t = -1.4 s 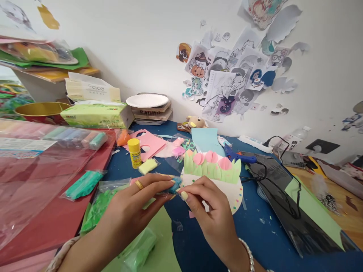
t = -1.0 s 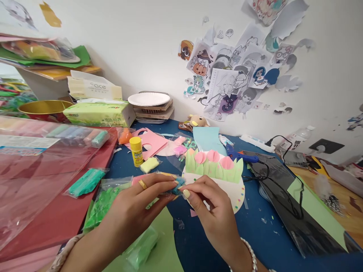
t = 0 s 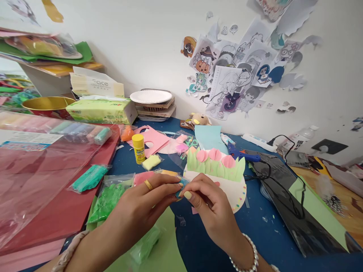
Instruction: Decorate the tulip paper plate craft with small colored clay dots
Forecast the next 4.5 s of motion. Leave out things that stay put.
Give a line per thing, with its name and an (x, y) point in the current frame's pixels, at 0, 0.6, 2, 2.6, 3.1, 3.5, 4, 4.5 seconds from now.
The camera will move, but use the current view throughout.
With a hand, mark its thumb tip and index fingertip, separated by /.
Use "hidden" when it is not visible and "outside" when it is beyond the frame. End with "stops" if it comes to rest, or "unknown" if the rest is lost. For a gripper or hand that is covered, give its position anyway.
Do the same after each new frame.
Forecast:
tulip paper plate craft: (218, 177) (218, 177) (218, 177) (218, 177) (218, 177) (218, 177) (218, 177) (217, 184)
small teal-blue clay packet: (181, 187) (181, 188) (175, 179) (160, 161) (160, 163) hidden hidden hidden
left hand: (172, 193)/(180, 189) (172, 192)/(181, 188) (170, 186)/(176, 180) (160, 171)/(160, 158) (163, 170)/(164, 159) (181, 163)/(182, 159) (191, 160)/(189, 157) (200, 167)/(193, 164)
right hand: (187, 192)/(177, 195) (187, 191)/(177, 197) (202, 178)/(200, 191) (217, 174)/(214, 184) (225, 170)/(218, 168) (229, 168)/(222, 167) (231, 172)/(229, 177) (242, 165)/(226, 176)

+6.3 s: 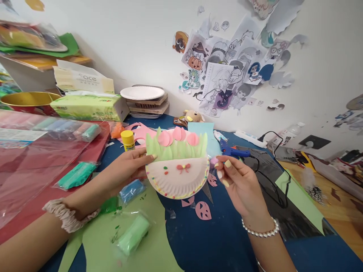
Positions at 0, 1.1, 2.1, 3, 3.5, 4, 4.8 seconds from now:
tulip paper plate craft: (177, 162) (175, 152) stops
left hand: (159, 154)/(161, 159) (155, 152)/(158, 148) (156, 151)/(161, 144) (156, 152)/(157, 151) (155, 152)/(157, 150) (156, 152)/(157, 152) (155, 151)/(157, 149)
right hand: (225, 162)/(219, 160) (191, 187)/(186, 186) (188, 189)/(189, 187) (191, 188)/(188, 192) (191, 188)/(188, 191) (190, 189)/(190, 188) (190, 189)/(190, 187)

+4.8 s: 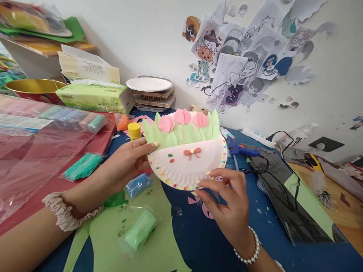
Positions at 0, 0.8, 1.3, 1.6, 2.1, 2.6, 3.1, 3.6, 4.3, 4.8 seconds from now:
tulip paper plate craft: (187, 147) (186, 148) (187, 148) (187, 148) (187, 149) (182, 146) (185, 154) (186, 159) (189, 159) (189, 159)
left hand: (163, 145)/(165, 143) (163, 147)/(167, 140) (162, 147)/(163, 147) (163, 148)/(164, 147) (163, 147)/(165, 146) (162, 142)/(165, 138) (166, 145)/(167, 145) (172, 155)/(172, 153) (173, 160)/(171, 162) (173, 159)/(169, 163)
right hand: (200, 187)/(200, 185) (204, 186)/(200, 185) (205, 188)/(200, 189) (205, 188)/(200, 189) (206, 188)/(201, 186) (229, 170)/(233, 156) (215, 159)/(206, 156) (215, 163)/(207, 156) (211, 167)/(208, 157) (210, 166)/(208, 159)

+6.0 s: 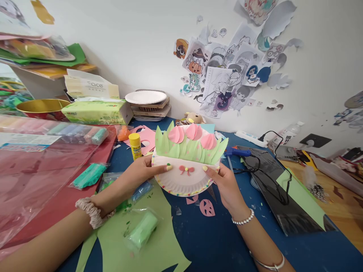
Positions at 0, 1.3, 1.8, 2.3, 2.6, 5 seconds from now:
tulip paper plate craft: (186, 159) (186, 160) (186, 160) (186, 159) (183, 153) (190, 146)
left hand: (175, 168)/(174, 165) (175, 167)/(174, 164) (175, 167)/(174, 164) (174, 167)/(174, 163) (170, 163)/(170, 158) (160, 153)/(163, 151)
right hand: (206, 166)/(202, 159) (205, 167)/(203, 159) (205, 167)/(203, 160) (206, 167)/(202, 158) (214, 160)/(206, 158) unknown

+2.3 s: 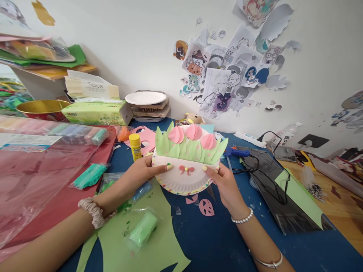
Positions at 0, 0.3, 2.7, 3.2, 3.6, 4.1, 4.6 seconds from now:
tulip paper plate craft: (186, 159) (183, 153) (189, 146) (188, 145) stops
left hand: (174, 168)/(174, 164) (170, 164)/(169, 158) (159, 153)/(163, 151) (158, 151)/(161, 149) (161, 153)/(164, 151) unknown
right hand: (205, 167)/(202, 158) (213, 161)/(206, 158) unknown

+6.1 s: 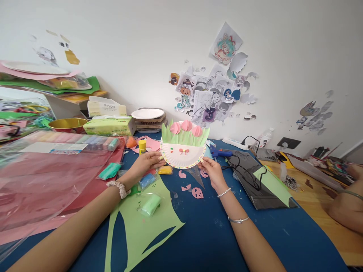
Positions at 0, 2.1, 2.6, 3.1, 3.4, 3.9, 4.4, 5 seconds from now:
tulip paper plate craft: (183, 146) hidden (271, 164) (266, 164) stops
left hand: (162, 155)/(164, 155) (160, 152)/(162, 151) (161, 153)/(163, 152) (161, 153)/(163, 153) (161, 153)/(162, 154) (160, 153)/(159, 154) (157, 150)/(158, 155) (156, 150)/(158, 156)

